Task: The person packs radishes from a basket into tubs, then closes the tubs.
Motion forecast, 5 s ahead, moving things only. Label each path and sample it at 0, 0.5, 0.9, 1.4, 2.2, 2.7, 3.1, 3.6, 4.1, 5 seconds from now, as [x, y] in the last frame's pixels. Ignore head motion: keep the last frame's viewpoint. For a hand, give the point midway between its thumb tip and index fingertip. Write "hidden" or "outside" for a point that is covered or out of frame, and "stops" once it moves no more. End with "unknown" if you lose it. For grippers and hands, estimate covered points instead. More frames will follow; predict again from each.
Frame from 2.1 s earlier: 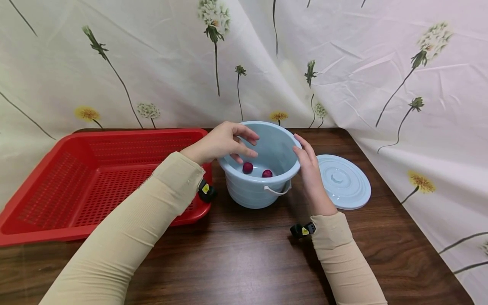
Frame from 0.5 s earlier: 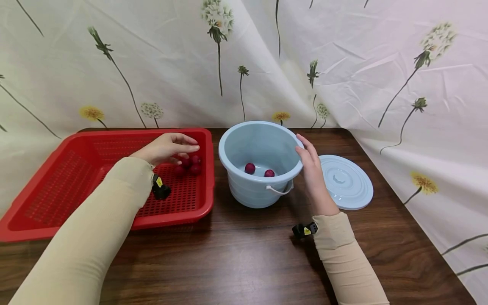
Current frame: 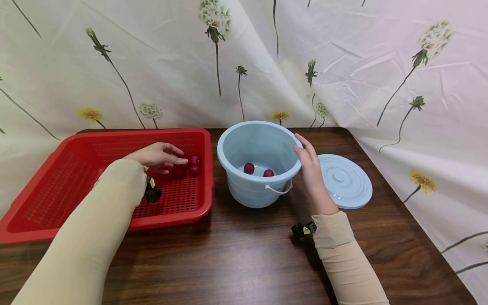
red radish: [178, 171] [178, 171] [178, 171] [178, 171] [178, 169] [175, 164] [182, 147] [201, 127] [233, 117] [272, 105]
left hand: [175, 158] [171, 164] [170, 170] [171, 173] [169, 170] [167, 164] [174, 147] [193, 128] [223, 118] [264, 105]

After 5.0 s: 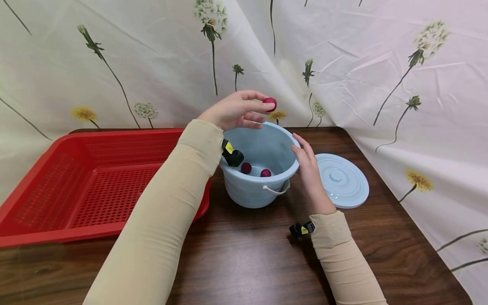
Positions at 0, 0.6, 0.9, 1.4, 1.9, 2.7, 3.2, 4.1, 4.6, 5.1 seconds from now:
red radish: [269, 104] [272, 124] [270, 134] [265, 148] [263, 172] stops
left hand: [261, 105] [265, 126] [263, 135] [258, 150] [258, 151] [272, 122] [233, 122] [182, 151] [186, 168] [183, 167]

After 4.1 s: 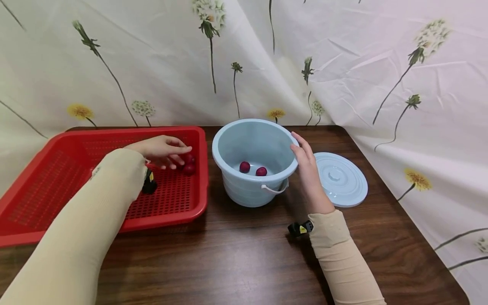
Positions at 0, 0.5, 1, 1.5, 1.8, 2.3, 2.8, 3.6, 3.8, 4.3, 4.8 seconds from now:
red radish: [189, 169] [188, 166] [187, 164] [192, 152] [198, 144] [218, 128] [245, 119] [270, 116] [273, 122] [270, 137] [265, 148]
left hand: [180, 150] [184, 167] [181, 166] [185, 153] [190, 144] [209, 129] [236, 120] [261, 118] [265, 125] [263, 138] [258, 149]

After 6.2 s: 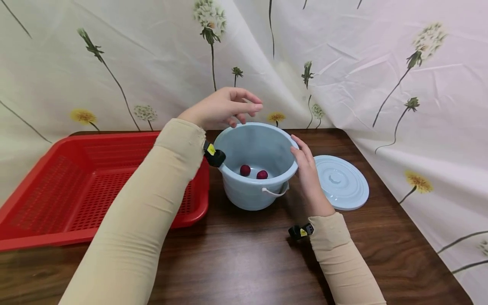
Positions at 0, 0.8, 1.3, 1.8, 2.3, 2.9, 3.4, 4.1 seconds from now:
red radish: hidden [181, 164] [181, 164] [181, 164] [180, 167] [182, 171] [180, 162] [191, 138]
left hand: [250, 108] [191, 137] [177, 150] [172, 159] [172, 163] [176, 170] [174, 162] [185, 138]

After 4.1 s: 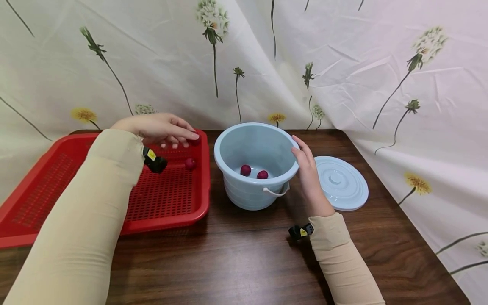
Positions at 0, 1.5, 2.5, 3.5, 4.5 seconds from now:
red radish: [193, 138] [262, 120] [268, 147] [269, 151] [240, 173]
left hand: [186, 138] [256, 118] [261, 147] [260, 149] [261, 111]

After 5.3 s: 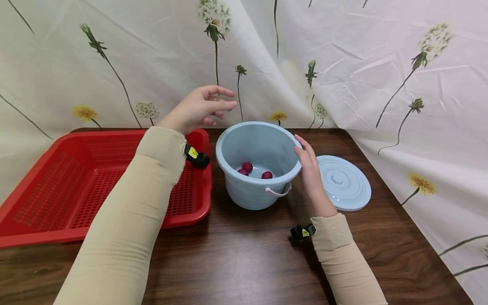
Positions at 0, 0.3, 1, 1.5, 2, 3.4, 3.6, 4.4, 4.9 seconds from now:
red radish: hidden hidden hidden hidden [191, 162] [191, 158] [192, 152] [206, 130] [229, 118]
left hand: [225, 100] [211, 113] [195, 130] [189, 139] [185, 154] [184, 159] [186, 153] [198, 132] [222, 120]

